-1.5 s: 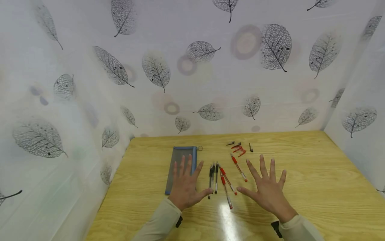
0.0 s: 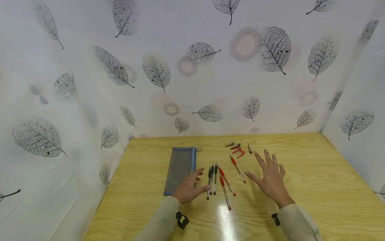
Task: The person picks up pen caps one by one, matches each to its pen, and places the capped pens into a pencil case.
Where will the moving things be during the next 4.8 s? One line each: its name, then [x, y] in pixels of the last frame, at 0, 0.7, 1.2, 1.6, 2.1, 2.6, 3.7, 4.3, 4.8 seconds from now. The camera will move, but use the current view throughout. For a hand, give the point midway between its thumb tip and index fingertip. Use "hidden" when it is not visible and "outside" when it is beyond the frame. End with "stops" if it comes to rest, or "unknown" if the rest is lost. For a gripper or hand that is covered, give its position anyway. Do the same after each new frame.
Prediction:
right hand: [251, 162] [257, 156] [257, 152] [257, 150] [256, 149] [255, 149] [252, 152] [253, 152] [256, 152]

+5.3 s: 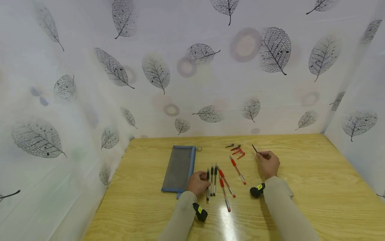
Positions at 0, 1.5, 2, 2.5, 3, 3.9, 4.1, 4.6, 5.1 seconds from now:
black gel pen: [208, 185] [208, 187] [208, 191] [210, 195] [212, 197] stops
black pen cap: [254, 149] [247, 162] [241, 166] [234, 171] [229, 174] [222, 176] [221, 177] [221, 178] [220, 182]
left hand: [209, 179] [211, 181] [211, 186] [213, 188] [215, 190] stops
right hand: [258, 154] [253, 159] [245, 162] [239, 166] [231, 168] [225, 169] [224, 170] [222, 172] [221, 174]

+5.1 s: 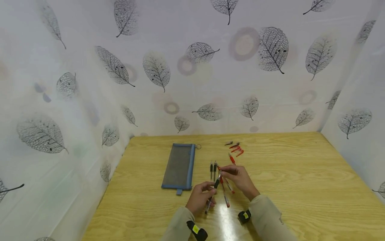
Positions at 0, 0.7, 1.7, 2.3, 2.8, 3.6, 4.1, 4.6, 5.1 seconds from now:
black gel pen: [213, 194] [216, 199] [217, 202] [208, 189] [203, 179] [200, 171] [198, 168] stops
black pen cap: [219, 179] [221, 184] [221, 186] [212, 170] [207, 163] [201, 163] stops
left hand: [216, 187] [221, 194] [222, 193] [212, 183] [205, 177] [205, 175] [209, 174] stops
right hand: [220, 171] [221, 175] [221, 178] [212, 168] [206, 162] [204, 160] [212, 156] [228, 151] [238, 147]

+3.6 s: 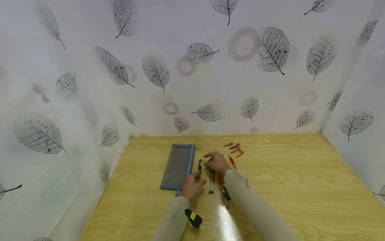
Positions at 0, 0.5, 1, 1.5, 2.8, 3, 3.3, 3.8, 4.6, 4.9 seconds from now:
black pen cap: [235, 146] [235, 146] [234, 146] [234, 146] [243, 147] [247, 148] [252, 151] stops
left hand: [204, 176] [208, 175] [209, 175] [209, 175] stops
right hand: [204, 161] [212, 157] [228, 151] [238, 148] [246, 146] [250, 147] [252, 149] [255, 150] stops

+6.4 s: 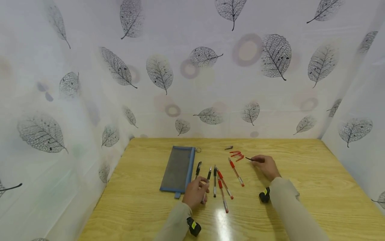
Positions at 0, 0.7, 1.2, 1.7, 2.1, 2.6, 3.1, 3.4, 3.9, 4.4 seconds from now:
black gel pen: [207, 185] [208, 189] [210, 192] [210, 194] [212, 196] [213, 198] [213, 198] [214, 199] [215, 204] [216, 207]
black pen cap: [250, 159] [242, 166] [237, 170] [232, 172] [227, 173] [222, 177] [220, 181] [219, 183] [220, 189] [221, 191]
left hand: [209, 183] [211, 187] [212, 191] [213, 193] [215, 196] [215, 197] [217, 197] [217, 198] [218, 203] [220, 205]
right hand: [252, 161] [245, 166] [241, 171] [235, 171] [231, 172] [225, 173] [222, 175] [220, 176] [220, 180] [221, 182]

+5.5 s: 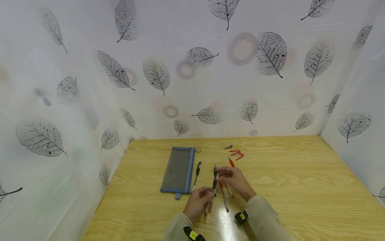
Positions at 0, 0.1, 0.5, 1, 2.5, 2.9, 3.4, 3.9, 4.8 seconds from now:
black gel pen: [212, 193] [211, 191] [205, 182] [203, 177] [200, 173] stops
black pen cap: [217, 177] [216, 175] [208, 165] [204, 165] stops
left hand: [214, 193] [213, 192] [207, 183] [204, 181] [212, 179] stops
right hand: [216, 174] [215, 173] [208, 164] [203, 163] [216, 154] [225, 150] [232, 147] [233, 146] [228, 147]

